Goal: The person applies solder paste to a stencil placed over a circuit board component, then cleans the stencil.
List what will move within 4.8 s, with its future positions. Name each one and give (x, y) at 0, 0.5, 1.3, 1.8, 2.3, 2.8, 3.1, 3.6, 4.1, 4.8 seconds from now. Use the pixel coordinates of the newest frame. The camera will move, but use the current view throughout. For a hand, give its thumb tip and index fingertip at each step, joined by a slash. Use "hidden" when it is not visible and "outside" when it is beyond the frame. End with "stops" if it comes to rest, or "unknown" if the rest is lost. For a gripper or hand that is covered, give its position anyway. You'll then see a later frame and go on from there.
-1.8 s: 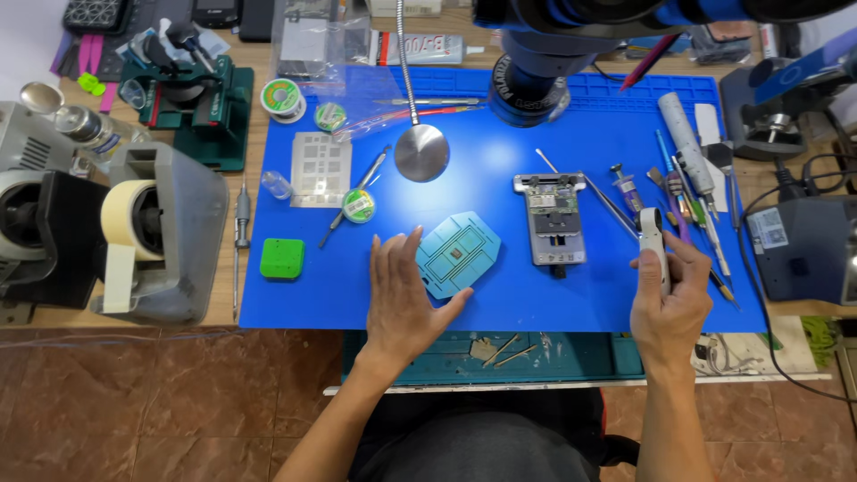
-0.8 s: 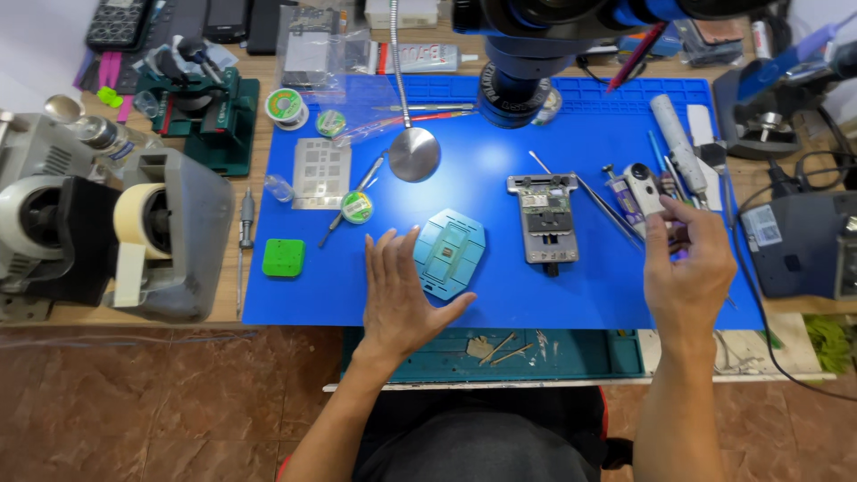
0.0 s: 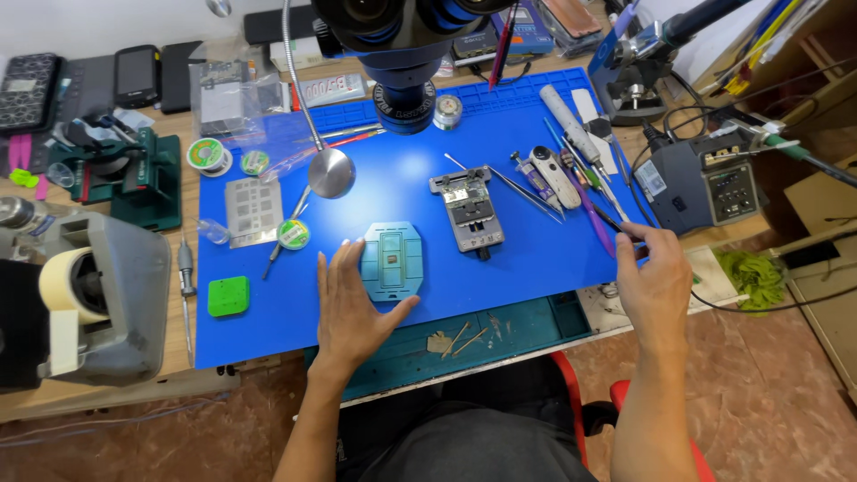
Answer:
left hand: (415, 298)/(364, 240) (400, 296)/(352, 245) (366, 272)/(360, 258) (366, 271)/(357, 258) (369, 324)/(354, 297) (369, 330)/(363, 304) (369, 333)/(364, 307) (361, 330)/(358, 306) (325, 338)/(328, 308) (340, 336)/(339, 310)
right hand: (623, 237)/(624, 229) (554, 240)/(547, 231) (474, 310)/(475, 289) (479, 306)/(480, 291) (559, 282)/(539, 266) (552, 284)/(542, 266) (556, 182)/(553, 174) (501, 119)/(497, 113) (491, 98)/(492, 99) (490, 93)/(499, 101)

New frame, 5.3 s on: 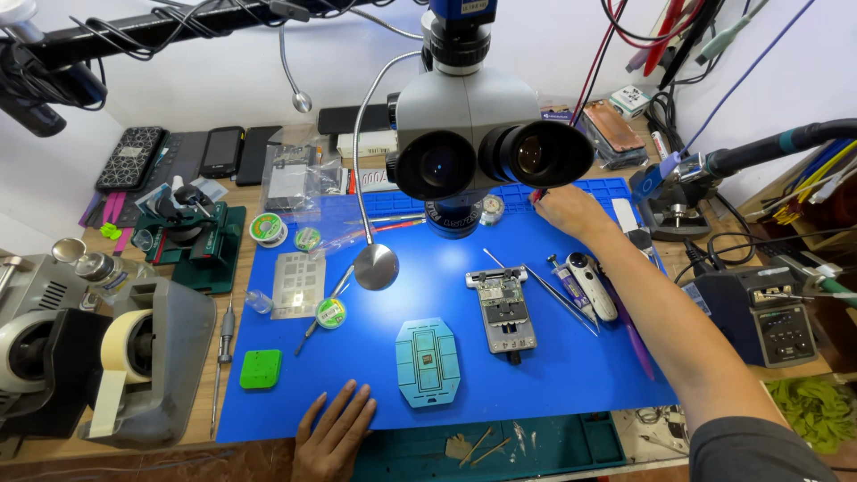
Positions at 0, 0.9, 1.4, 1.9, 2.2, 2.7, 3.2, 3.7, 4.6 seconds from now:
purple toothbrush: (635, 337) (635, 337) (635, 337) (635, 337) (635, 337) (635, 337) (635, 337) (635, 337) (620, 297)
left hand: (370, 429)/(376, 402) (379, 423)/(378, 388) (390, 431)/(377, 398) (376, 355)/(376, 333) (373, 348)/(369, 360) (377, 349)/(380, 345) (377, 347)/(381, 343) (432, 415)/(416, 366) (375, 349)/(376, 332)
right hand: (532, 198)/(541, 204) (532, 191)/(533, 201) (536, 195)/(537, 197) (569, 282)/(567, 255) (593, 313)/(585, 290) (625, 345)/(623, 338) (629, 325)/(636, 315) (618, 322)/(620, 306) (630, 325)/(635, 304)

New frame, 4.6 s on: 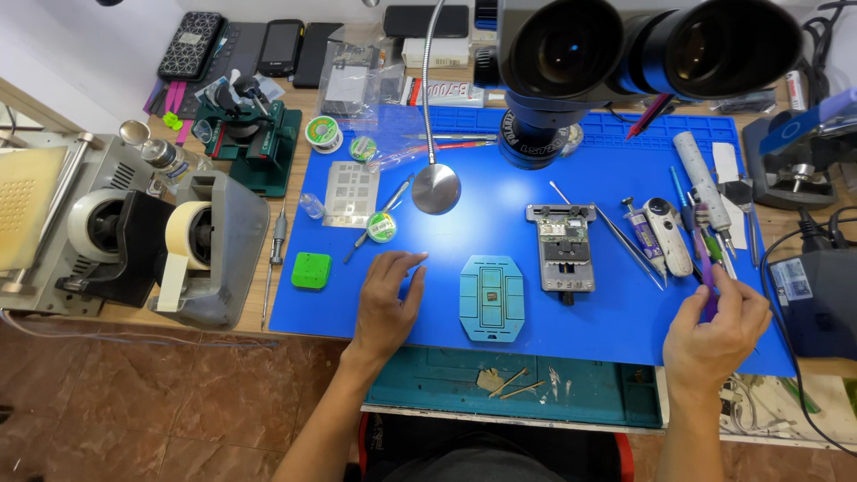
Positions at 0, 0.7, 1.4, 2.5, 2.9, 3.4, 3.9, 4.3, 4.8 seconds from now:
white handheld device with round black lens: (667, 236) (667, 236) (667, 236) (689, 197) (682, 212) stops
purple toothbrush: (703, 257) (735, 260) (685, 208) (644, 217) (645, 218) (635, 291) (623, 300) (616, 312) (539, 369)
small clear needle-tip bottle: (312, 206) (312, 206) (312, 206) (312, 206) (312, 206) (312, 206) (312, 206) (306, 206) (457, 311)
purple-labelled flux syringe: (644, 234) (644, 234) (644, 234) (664, 206) (657, 229) stops
metal tweezers: (628, 245) (628, 245) (628, 245) (628, 245) (649, 233) stops
left hand: (423, 270)/(425, 254) (429, 271)/(432, 269) (431, 272)/(432, 270) (421, 270)/(427, 262) (420, 270)/(428, 264) (427, 274)/(423, 271) (319, 216)/(275, 200) (314, 211)/(295, 200) (465, 327)/(465, 297)
right hand: (707, 289)/(720, 267) (739, 283)/(745, 262) (672, 222)/(695, 213) (646, 232)/(655, 225) (665, 227)/(676, 224) (633, 272)/(635, 273) (615, 274)/(616, 281) (603, 279)/(608, 290) (530, 324)/(523, 316)

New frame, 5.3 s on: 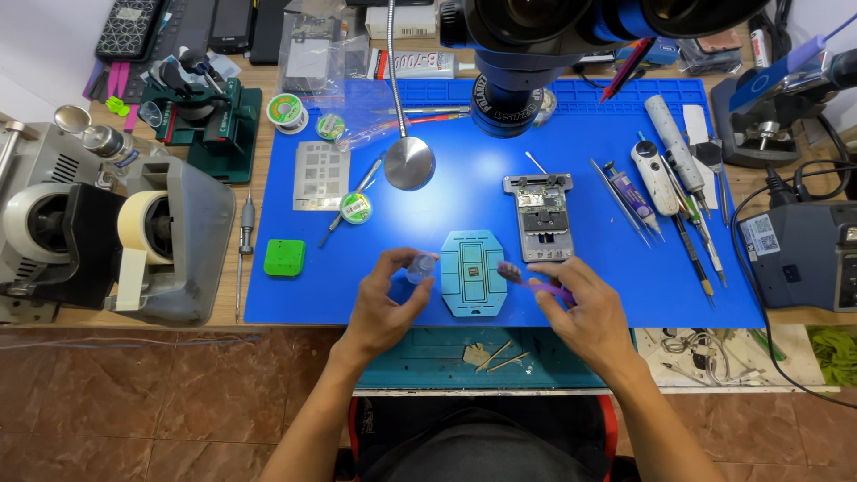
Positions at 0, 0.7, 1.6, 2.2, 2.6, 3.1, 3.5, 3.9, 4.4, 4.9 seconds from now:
purple toothbrush: (538, 285) (467, 284) (470, 286) (470, 285) (472, 286) (520, 262) (554, 245) (547, 249) (557, 255) (553, 256)
small clear needle-tip bottle: (420, 268) (395, 255) (399, 257) (400, 257) (400, 258) (408, 258) (413, 264) (419, 265) (421, 270) (425, 270)
left hand: (431, 280)/(427, 256) (407, 261)/(400, 244) (411, 262)/(404, 246) (411, 264)/(406, 247) (413, 265)/(406, 248) (419, 269)/(409, 247) (422, 271)/(423, 242) (428, 274)/(430, 243) (430, 276)/(433, 249) (435, 277)/(438, 250)
right hand: (534, 283)/(528, 270) (482, 282)/(476, 270) (481, 281)/(479, 271) (481, 280)/(481, 272) (481, 278)/(479, 271) (524, 272)/(518, 255) (554, 258)/(554, 249) (553, 262)/(551, 251) (558, 265)/(559, 258) (557, 264)/(556, 258)

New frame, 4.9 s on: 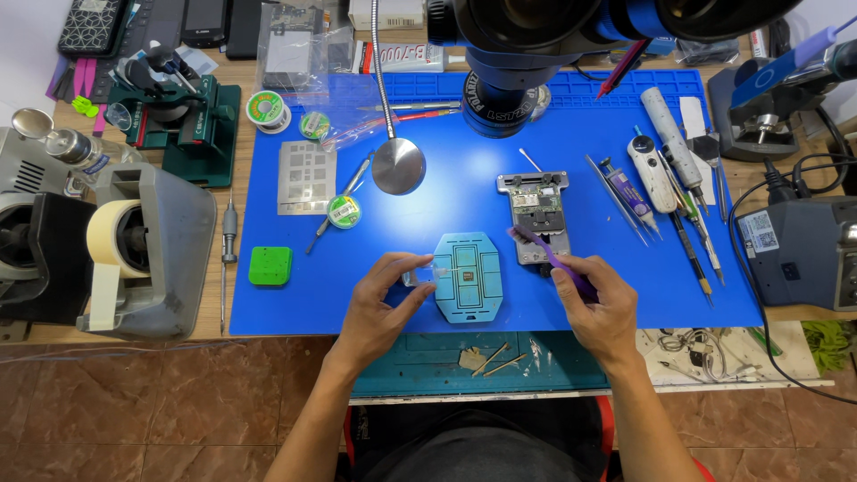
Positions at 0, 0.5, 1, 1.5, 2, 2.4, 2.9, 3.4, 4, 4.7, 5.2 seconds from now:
purple toothbrush: (552, 258) (549, 259) (547, 264) (547, 265) (541, 269) (539, 268) (537, 272) (537, 271) (536, 271) (536, 270) (529, 275)
small clear needle-tip bottle: (419, 276) (423, 277) (423, 278) (423, 284) (428, 281) (431, 280) (435, 279) stops
left hand: (430, 284)/(432, 255) (433, 285)/(437, 257) (433, 287)/(435, 259) (433, 292)/(435, 264) (438, 289)/(440, 261) (438, 288)/(441, 263) (438, 287)/(445, 264) stops
right hand: (556, 267)/(555, 260) (553, 267)/(553, 261) (554, 273)/(551, 267) (557, 276)/(553, 270) (554, 278)/(548, 272) (551, 277)/(547, 272) (549, 277)/(545, 271) (550, 277)/(544, 271) (548, 276)/(542, 271) (548, 279)/(542, 271) (542, 284)/(537, 276)

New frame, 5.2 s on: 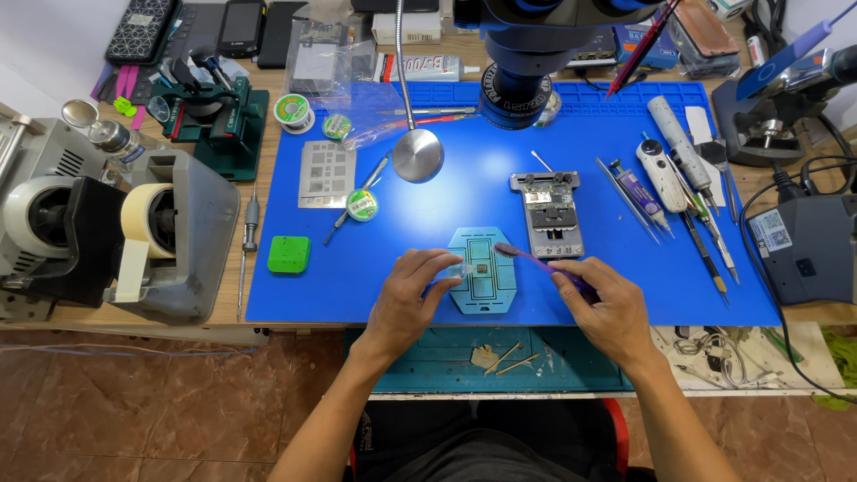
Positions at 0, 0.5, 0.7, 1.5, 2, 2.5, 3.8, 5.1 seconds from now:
purple toothbrush: (542, 265) (523, 283) (520, 288) (541, 271) (538, 275) (527, 283) (541, 272) (524, 283)
small clear needle-tip bottle: (453, 269) (429, 255) (430, 255) (450, 269) (453, 268) (435, 260) (455, 267) (435, 260)
left hand: (453, 274)/(462, 254) (436, 258)/(436, 237) (438, 258)/(438, 237) (453, 272)/(459, 250) (453, 275)/(460, 254) (443, 263)/(447, 242) (456, 273)/(463, 253) (441, 261)/(445, 239)
right hand: (555, 273)/(550, 266) (536, 292)/(530, 289) (534, 298)/(530, 297) (551, 281)/(550, 282) (548, 283)/(547, 284) (539, 292)/(536, 291) (552, 282)/(551, 285) (532, 292)/(535, 296)

